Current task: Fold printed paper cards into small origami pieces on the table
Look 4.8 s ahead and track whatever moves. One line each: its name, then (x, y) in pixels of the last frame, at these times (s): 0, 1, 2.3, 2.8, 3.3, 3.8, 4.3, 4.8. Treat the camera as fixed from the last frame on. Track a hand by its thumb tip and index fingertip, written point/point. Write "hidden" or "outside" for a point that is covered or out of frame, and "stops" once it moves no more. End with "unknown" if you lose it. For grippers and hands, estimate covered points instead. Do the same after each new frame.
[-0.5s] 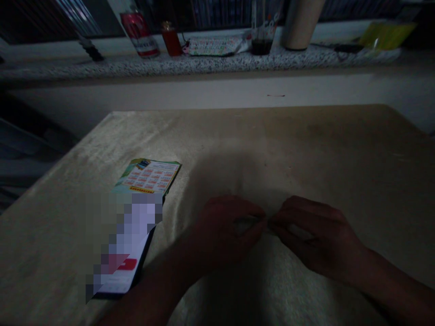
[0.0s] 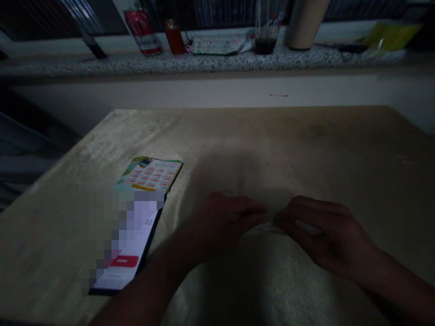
small folded printed paper: (268, 225) (257, 209) (257, 207) (257, 207) (257, 205) (258, 205) (257, 202) (263, 223)
left hand: (262, 219)/(267, 222) (244, 223)/(247, 214) (240, 215)/(247, 212) (244, 209)/(244, 211) (244, 208)/(242, 211) (245, 215)/(253, 212) (256, 212)/(251, 210) (257, 223)/(254, 232)
right hand: (279, 226)/(275, 230) (272, 214)/(266, 213) (274, 210)/(267, 203) (273, 208)/(267, 199) (271, 207)/(272, 209) (272, 211)/(266, 211) (272, 208)/(265, 208) (274, 228)/(263, 226)

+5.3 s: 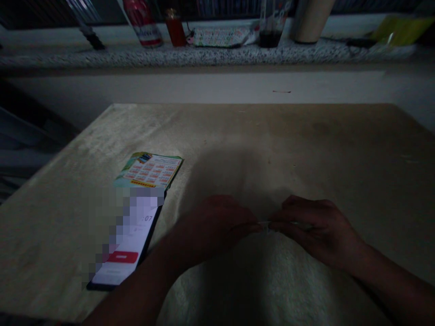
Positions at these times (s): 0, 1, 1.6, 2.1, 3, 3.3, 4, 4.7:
small folded printed paper: (266, 225) (268, 213) (272, 212) (277, 225) (289, 203) (303, 206) (302, 206) (287, 195)
left hand: (259, 229)/(251, 233) (247, 213)/(246, 214) (238, 209)/(247, 215) (248, 226)/(251, 226) (254, 212)/(241, 217) (262, 213)/(251, 227) (268, 217)/(269, 229) (261, 212)/(259, 219)
right hand: (273, 228)/(266, 229) (287, 213)/(285, 218) (289, 206)/(287, 210) (288, 214)/(287, 223) (283, 228)/(274, 196) (269, 218)/(275, 227) (273, 221)/(275, 231) (276, 209)/(274, 210)

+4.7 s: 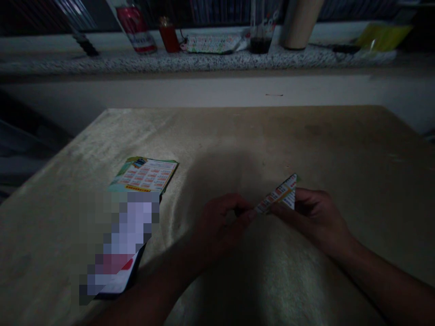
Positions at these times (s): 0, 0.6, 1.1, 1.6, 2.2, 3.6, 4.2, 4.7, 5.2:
small folded printed paper: (280, 196) (262, 228) (262, 236) (262, 242) (268, 250) (254, 212) (258, 205) (261, 206) (269, 211)
left hand: (255, 214)/(254, 220) (263, 217)/(263, 222) (265, 218)/(262, 228) (263, 225)/(259, 236) (267, 233)/(259, 243) (248, 198)/(249, 204) (250, 202)/(247, 199) (267, 223)/(265, 195) (266, 223)/(273, 201)
right hand: (269, 210)/(268, 211) (263, 220)/(267, 227) (279, 214)/(273, 227) (269, 229)/(268, 237) (271, 226)/(280, 239) (269, 212)/(266, 204) (257, 221)/(258, 196) (262, 227)/(254, 193) (274, 219)/(259, 189)

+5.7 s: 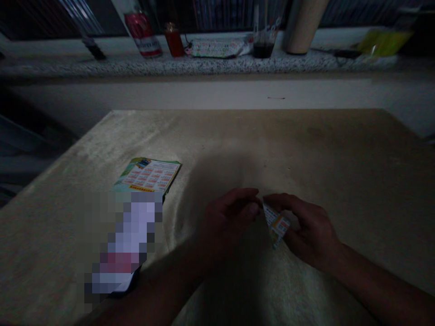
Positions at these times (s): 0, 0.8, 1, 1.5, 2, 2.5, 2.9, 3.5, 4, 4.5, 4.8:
small folded printed paper: (276, 224) (289, 240) (282, 223) (274, 194) (274, 207) (270, 230) (270, 209) (267, 205) (266, 214) (268, 217) (268, 221)
left hand: (257, 206)/(261, 196) (277, 230)/(273, 222) (266, 213)/(264, 214) (257, 202)/(259, 205) (259, 219)/(258, 186) (268, 251)/(269, 250) (260, 227)/(273, 217) (253, 211)/(253, 205) (258, 217)/(258, 204) (261, 216)/(260, 219) (263, 220)/(264, 225)
right hand: (275, 218)/(266, 203) (268, 228)/(273, 220) (271, 220)/(279, 199) (277, 208)/(278, 215) (280, 217)/(286, 229) (277, 243)/(275, 249) (283, 225)/(274, 226) (278, 210)/(274, 199) (271, 215)/(269, 212) (272, 214)/(268, 214) (272, 215)/(271, 219)

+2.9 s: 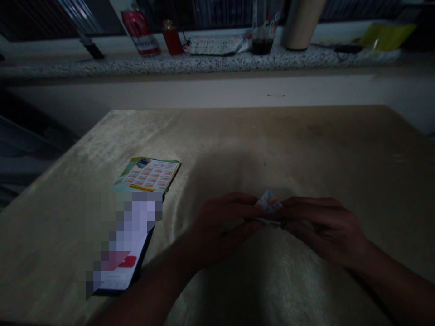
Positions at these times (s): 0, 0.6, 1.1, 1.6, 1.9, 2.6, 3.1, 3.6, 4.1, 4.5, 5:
small folded printed paper: (269, 207) (267, 204) (265, 213) (267, 215) (268, 219) (268, 224) (266, 230) (264, 227) (261, 229) (263, 229) (262, 219)
left hand: (260, 225)/(272, 215) (252, 210)/(252, 203) (257, 215)/(258, 202) (261, 214)/(259, 217) (262, 218)/(263, 223) (264, 224)/(264, 226) (263, 222)/(257, 223) (261, 215)/(265, 226) (261, 217)/(266, 224) (260, 214)/(262, 225) (256, 207)/(259, 218)
right hand: (283, 223)/(274, 224) (277, 208)/(274, 197) (270, 213)/(268, 211) (271, 213)/(267, 212) (271, 214)/(270, 217) (271, 214)/(270, 224) (273, 222)/(278, 233) (272, 218)/(273, 218) (267, 222)/(266, 222) (269, 220)/(271, 226) (271, 211)/(277, 220)

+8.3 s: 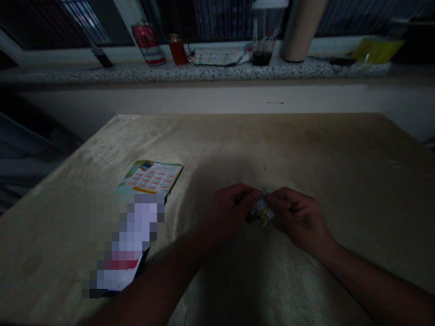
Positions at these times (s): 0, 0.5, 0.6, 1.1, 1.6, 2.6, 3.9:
small folded printed paper: (262, 208) (261, 205) (262, 205) (264, 207) (265, 205) (254, 217) (253, 215)
left hand: (261, 192)/(260, 202) (262, 193)/(258, 207) (263, 193)/(259, 205) (264, 198)/(256, 213) (277, 215)/(266, 211) (250, 228)/(247, 221) (242, 210)/(242, 210)
right hand: (267, 197)/(270, 211) (268, 196)/(269, 210) (270, 196)/(271, 209) (271, 195)/(268, 207) (271, 193)/(271, 203) (267, 223)/(262, 220) (265, 210)/(263, 212)

